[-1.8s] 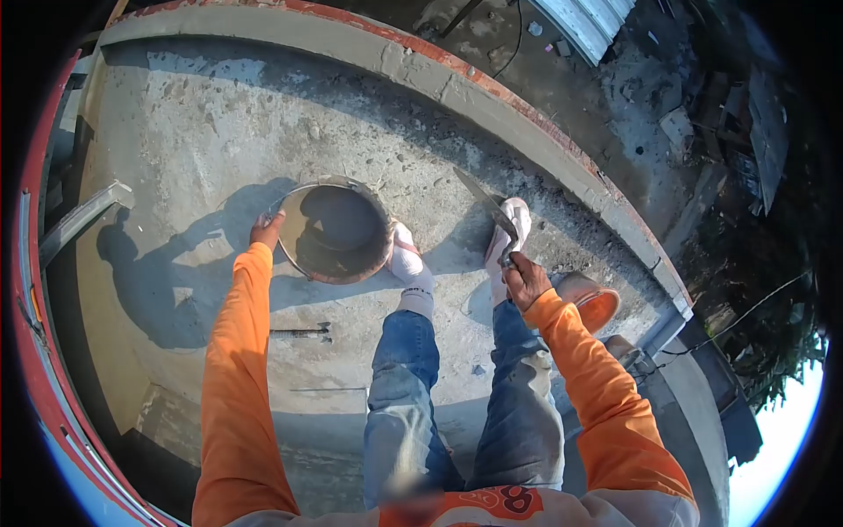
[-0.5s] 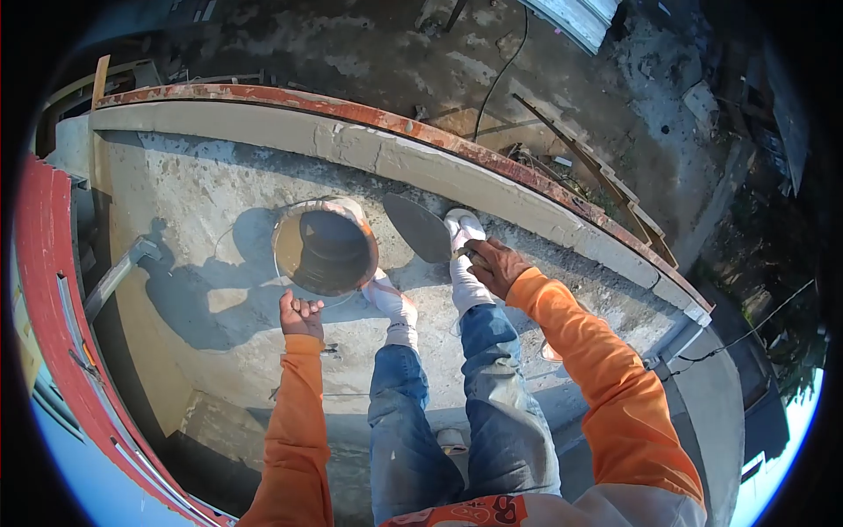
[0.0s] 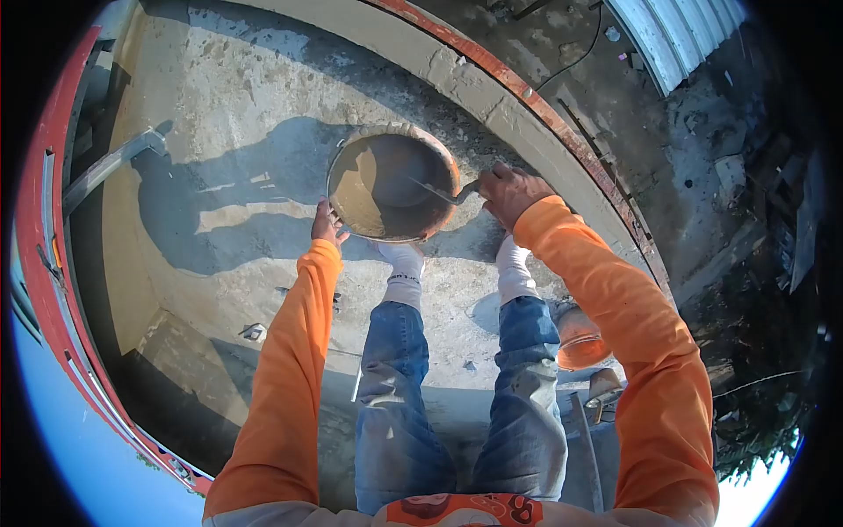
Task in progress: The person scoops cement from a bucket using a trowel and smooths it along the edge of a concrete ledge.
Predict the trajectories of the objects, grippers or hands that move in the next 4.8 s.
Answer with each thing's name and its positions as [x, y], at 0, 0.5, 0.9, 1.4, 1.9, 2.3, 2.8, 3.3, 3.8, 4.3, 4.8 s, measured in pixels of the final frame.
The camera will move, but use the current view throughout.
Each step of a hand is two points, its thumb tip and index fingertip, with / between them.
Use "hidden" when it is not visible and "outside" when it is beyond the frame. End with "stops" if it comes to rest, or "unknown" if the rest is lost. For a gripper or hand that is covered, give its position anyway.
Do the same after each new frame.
steel trowel with wooden handle: [440, 194] [416, 189] [413, 212] [532, 126] [520, 81] [548, 107] [536, 85] [529, 89] [500, 64] [522, 83] [571, 126]
orange bucket of wet cement: [393, 186] [410, 178] [396, 176] stops
left hand: [320, 200]/[332, 204] [331, 196]/[347, 192] [314, 192]/[329, 193] [384, 318]/[379, 312] [433, 374]/[427, 368] stops
right hand: [494, 203]/[487, 186] [460, 193]/[461, 185] [456, 224]/[455, 207] [580, 156]/[577, 135] [567, 100]/[568, 86] [590, 133]/[595, 122] [575, 126]/[566, 96] [579, 132]/[571, 105] [548, 91]/[542, 75] [575, 108]/[566, 88] [621, 151]/[613, 128]

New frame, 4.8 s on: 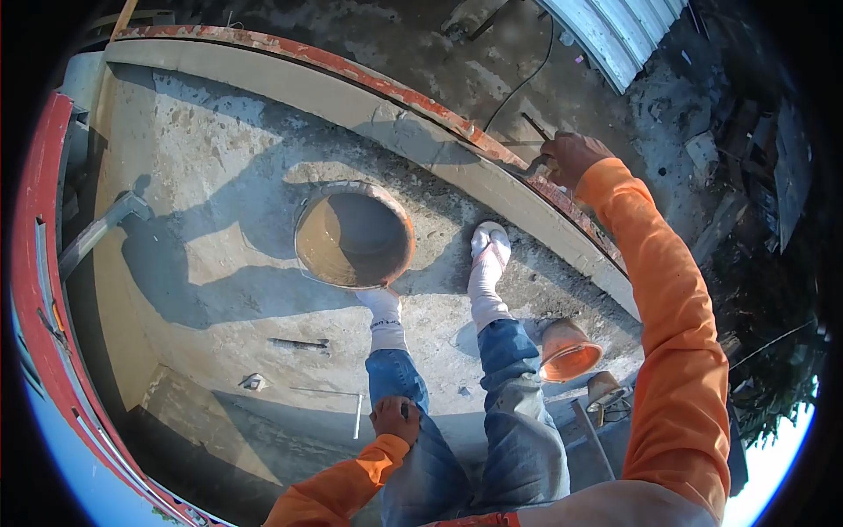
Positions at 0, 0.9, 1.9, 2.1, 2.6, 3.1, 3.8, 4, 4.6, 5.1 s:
steel trowel with wooden handle: [506, 163] [343, 255] [406, 153] [406, 141] [424, 110] [461, 128] [568, 211] [574, 236] [358, 234] [356, 265]
left hand: [413, 407]/[409, 403] [363, 411]/[358, 405] [362, 408]/[357, 402] [362, 408]/[358, 402] [380, 408]/[376, 403] [409, 407]/[405, 403] [416, 407]/[412, 404] [422, 413]/[416, 409] [419, 414]/[410, 406] [307, 289]/[331, 278]
right hand: [558, 178]/[548, 155] [378, 273]/[387, 256] [445, 194]/[458, 177] [453, 172]/[457, 149] [471, 111]/[465, 91] [494, 133]/[487, 118] [606, 233]/[599, 219] [616, 269]/[608, 247] [390, 233]/[396, 222] [386, 263]/[392, 252]

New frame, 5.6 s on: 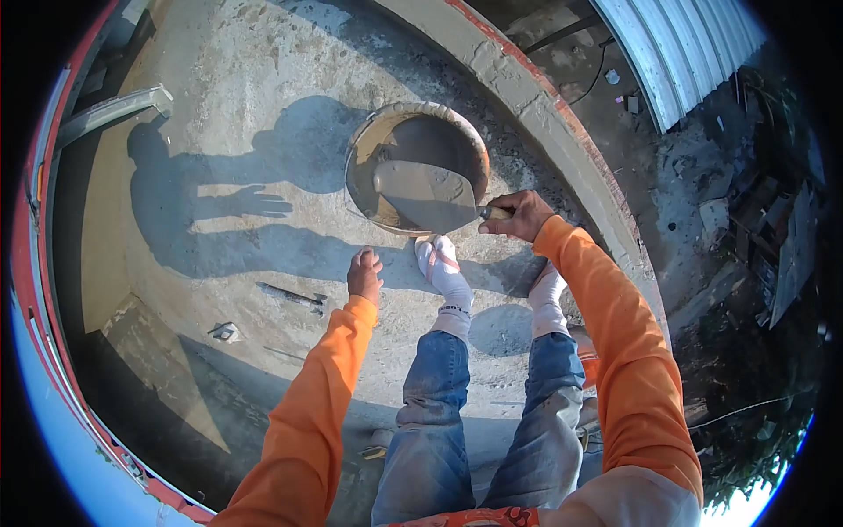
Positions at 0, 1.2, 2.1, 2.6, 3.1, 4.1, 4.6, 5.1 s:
steel trowel with wooden handle: [437, 199] [623, 176] [647, 212] [619, 181] [639, 226] [451, 205] [634, 232] [634, 200]
left hand: [367, 246]/[367, 248] [497, 406]/[487, 399] [496, 404]/[488, 399] [498, 404]/[490, 397] [369, 255]/[359, 257] [344, 212]/[361, 216] [435, 349]/[425, 349] [489, 403]/[484, 399]
right hand: [483, 230]/[489, 218] [650, 200]/[649, 195] [671, 235]/[667, 221] [643, 203]/[641, 194] [674, 278]/[673, 250] [502, 233]/[507, 216] [660, 273]/[659, 248] [659, 220]/[660, 211]

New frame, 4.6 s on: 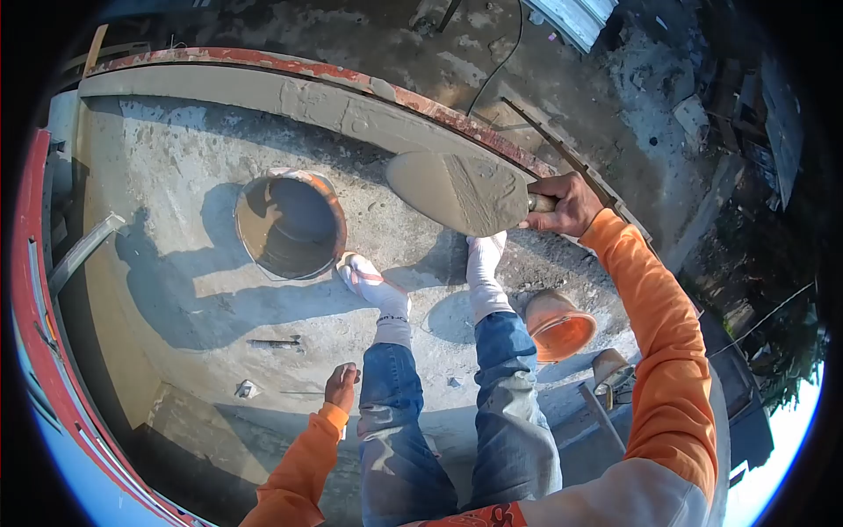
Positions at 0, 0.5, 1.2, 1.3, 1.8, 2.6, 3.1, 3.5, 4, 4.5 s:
steel trowel with wooden handle: [472, 195] [504, 147] [468, 126] [501, 147] [525, 159] [592, 209] [469, 225] [303, 226] [372, 261] [443, 268]
orange bucket of wet cement: [290, 224] [290, 224] [290, 224] [290, 224] [290, 224] [290, 224] [290, 224] [305, 219] [367, 244] [357, 253]
left hand: [352, 366]/[353, 366] [411, 406]/[406, 402] [415, 406]/[410, 403] [419, 405]/[413, 402] [417, 403]/[411, 400] [386, 384]/[382, 383] [255, 265]/[262, 267] [279, 263]/[297, 262] [343, 286]/[349, 283] [348, 329]/[356, 330]
right hand: [526, 228]/[525, 196] [548, 154]/[551, 142] [513, 130]/[505, 119] [540, 149]/[531, 138] [570, 171]/[566, 163] [629, 226]/[626, 215] [517, 284]/[520, 244] [333, 223]/[334, 205] [408, 267]/[406, 249] [502, 290]/[485, 264]

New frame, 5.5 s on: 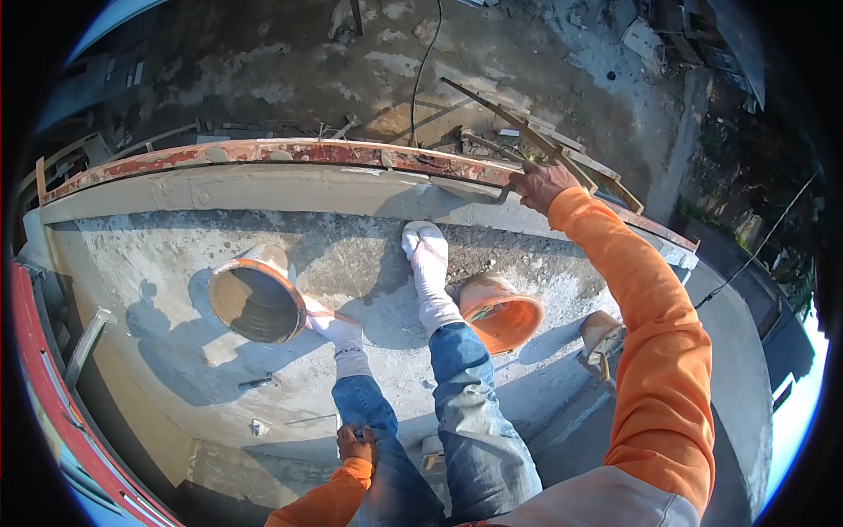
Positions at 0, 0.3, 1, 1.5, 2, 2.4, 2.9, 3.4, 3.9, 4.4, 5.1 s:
steel trowel with wooden handle: [474, 192] [416, 178] [425, 180] [416, 162] [400, 253] [395, 170] [489, 187] [409, 182] [369, 177] [361, 175] [308, 169]
right hand: [528, 201]/[517, 184] [474, 177]/[464, 162] [474, 189]/[471, 176] [453, 211]/[460, 190] [434, 304]/[440, 275] [449, 172]/[446, 155] [523, 196]/[528, 184] [442, 191]/[450, 177] [395, 171]/[407, 159] [393, 169]/[406, 156] [348, 165]/[358, 152]

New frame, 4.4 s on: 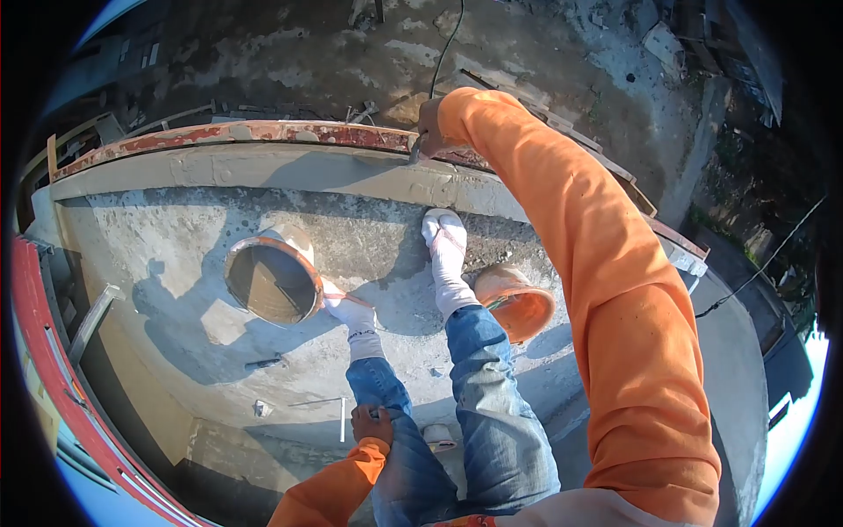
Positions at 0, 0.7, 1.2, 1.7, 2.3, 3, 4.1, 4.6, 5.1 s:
steel trowel with wooden handle: [391, 159] [339, 149] [378, 156] [450, 170] [250, 273] [339, 246] [351, 157] [454, 157] [475, 166]
right hand: [424, 155]/[436, 143] [380, 148]/[390, 136] [408, 150]/[420, 135] [496, 184]/[490, 164] [275, 297]/[274, 282] [398, 252]/[395, 231] [394, 162]/[390, 151] [512, 166]/[506, 153] [526, 172]/[518, 157]

